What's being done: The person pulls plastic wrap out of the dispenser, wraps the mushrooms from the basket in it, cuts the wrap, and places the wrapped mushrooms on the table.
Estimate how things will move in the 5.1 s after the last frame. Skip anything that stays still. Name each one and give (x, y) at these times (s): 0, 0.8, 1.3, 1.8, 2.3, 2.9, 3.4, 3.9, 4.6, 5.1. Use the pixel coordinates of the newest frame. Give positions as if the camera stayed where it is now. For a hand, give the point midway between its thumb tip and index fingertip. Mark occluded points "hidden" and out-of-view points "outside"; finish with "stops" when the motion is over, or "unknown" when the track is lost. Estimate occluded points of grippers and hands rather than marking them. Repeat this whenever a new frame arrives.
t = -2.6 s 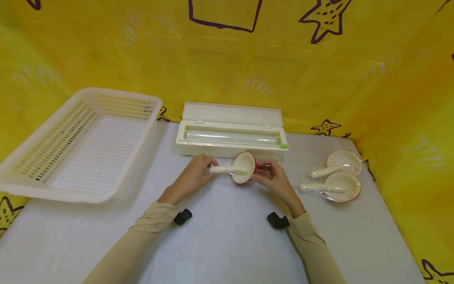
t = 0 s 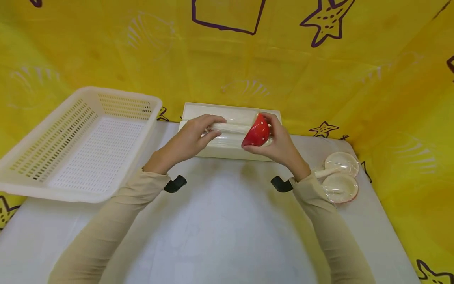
red and white toy mushroom: (250, 131) (250, 117) (253, 110) (257, 102) (256, 114) (251, 138) (244, 162) (237, 173) (237, 178) (235, 177)
sheet of clear plastic wrap: (233, 129) (232, 120) (233, 112) (237, 104) (236, 112) (232, 136) (228, 161) (224, 168) (228, 170) (228, 172)
left hand: (220, 129) (219, 116) (219, 110) (221, 103) (218, 111) (215, 136) (214, 160) (210, 175) (213, 182) (212, 175)
right hand: (251, 131) (252, 116) (255, 107) (259, 98) (257, 111) (252, 138) (247, 162) (242, 171) (242, 177) (247, 172)

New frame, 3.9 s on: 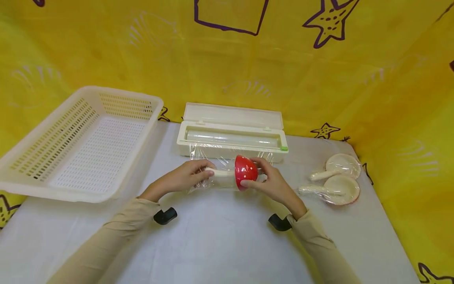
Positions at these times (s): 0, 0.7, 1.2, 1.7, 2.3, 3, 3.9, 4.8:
sheet of clear plastic wrap: (226, 169) (229, 171) (230, 173) (234, 175) stops
left hand: (211, 176) (214, 183) (213, 176) (224, 162) (245, 148) (273, 143) (284, 147) (274, 147)
right hand: (243, 172) (243, 178) (248, 173) (263, 158) (275, 150) (278, 148) stops

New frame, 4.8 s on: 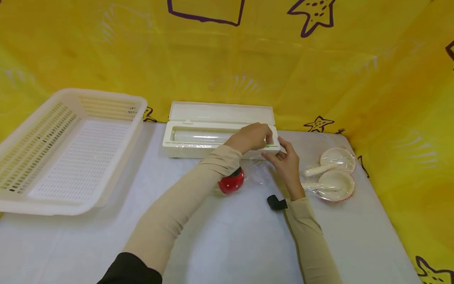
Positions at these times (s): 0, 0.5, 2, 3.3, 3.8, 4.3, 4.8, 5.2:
green cutter slider: (272, 145) hidden (183, 143) hidden (170, 142) stops
sheet of clear plastic wrap: (238, 177) (238, 177) (238, 177) (221, 174) (220, 179) (221, 181) stops
left hand: (265, 144) (263, 143) (178, 144) (183, 152) (196, 168) (208, 202) (208, 180) (208, 190)
right hand: (270, 145) (269, 146) (270, 147) (265, 160) (245, 178) (240, 184) (241, 189) (241, 189)

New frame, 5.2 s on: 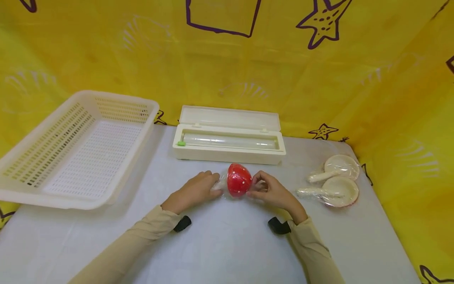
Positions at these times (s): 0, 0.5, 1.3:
red and white toy mushroom: (235, 181) (241, 181) (246, 192)
sheet of clear plastic wrap: (230, 183) (236, 184) (241, 193)
left hand: (215, 191) (220, 187) (223, 197)
right hand: (247, 190) (247, 180) (252, 190)

